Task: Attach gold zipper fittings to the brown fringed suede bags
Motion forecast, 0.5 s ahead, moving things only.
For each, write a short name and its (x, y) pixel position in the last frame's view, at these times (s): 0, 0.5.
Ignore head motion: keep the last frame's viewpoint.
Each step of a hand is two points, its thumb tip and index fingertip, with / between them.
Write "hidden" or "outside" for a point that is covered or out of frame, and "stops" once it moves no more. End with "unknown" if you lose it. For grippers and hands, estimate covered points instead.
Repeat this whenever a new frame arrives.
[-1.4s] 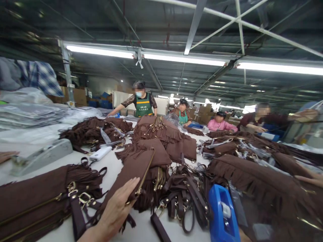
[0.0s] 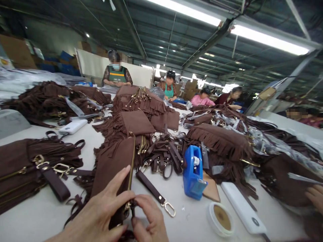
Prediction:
brown fringed suede bag: (114, 171) (108, 190)
brown wrist strap with gold clasp: (152, 189) (169, 184)
left hand: (114, 221)/(134, 199) (147, 220)/(150, 203)
right hand: (141, 213)/(136, 196) (165, 188)/(160, 191)

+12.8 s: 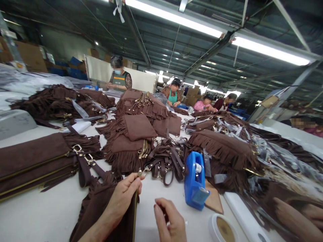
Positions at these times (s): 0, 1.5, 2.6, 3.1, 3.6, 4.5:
brown fringed suede bag: (103, 208) (101, 207) (102, 205) (102, 207) (101, 209) (99, 217)
left hand: (141, 178)/(142, 183) (144, 187)/(147, 193) (144, 187)/(149, 186) (145, 191)/(150, 186) (142, 190)/(146, 186) (137, 193)/(141, 197)
right hand: (157, 201)/(153, 199) (151, 191)/(150, 199) (150, 182)/(149, 187) (150, 190)/(148, 196) (150, 193)/(149, 196) (158, 194)/(159, 204)

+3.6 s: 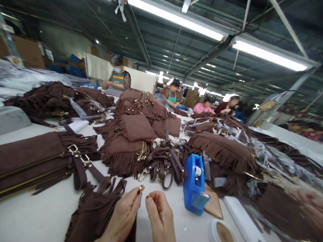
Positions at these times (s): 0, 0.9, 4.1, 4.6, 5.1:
brown fringed suede bag: (96, 215) (93, 225) (3, 157) stops
brown fringed suede bag: (137, 128) (137, 128) hidden (109, 170) (103, 173)
left hand: (140, 194)/(144, 190) (135, 197)/(139, 202) unknown
right hand: (148, 198)/(147, 200) (157, 198)/(157, 209) unknown

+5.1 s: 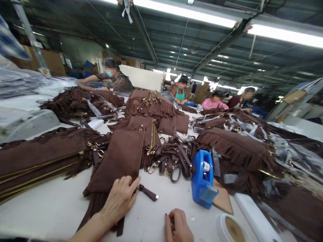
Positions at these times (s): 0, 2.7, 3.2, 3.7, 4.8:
brown fringed suede bag: (117, 163) (134, 178) (114, 184) stops
left hand: (132, 190)/(139, 180) (150, 161)/(149, 157) (135, 155)/(138, 151) (141, 160)/(144, 160) (142, 163)/(145, 160)

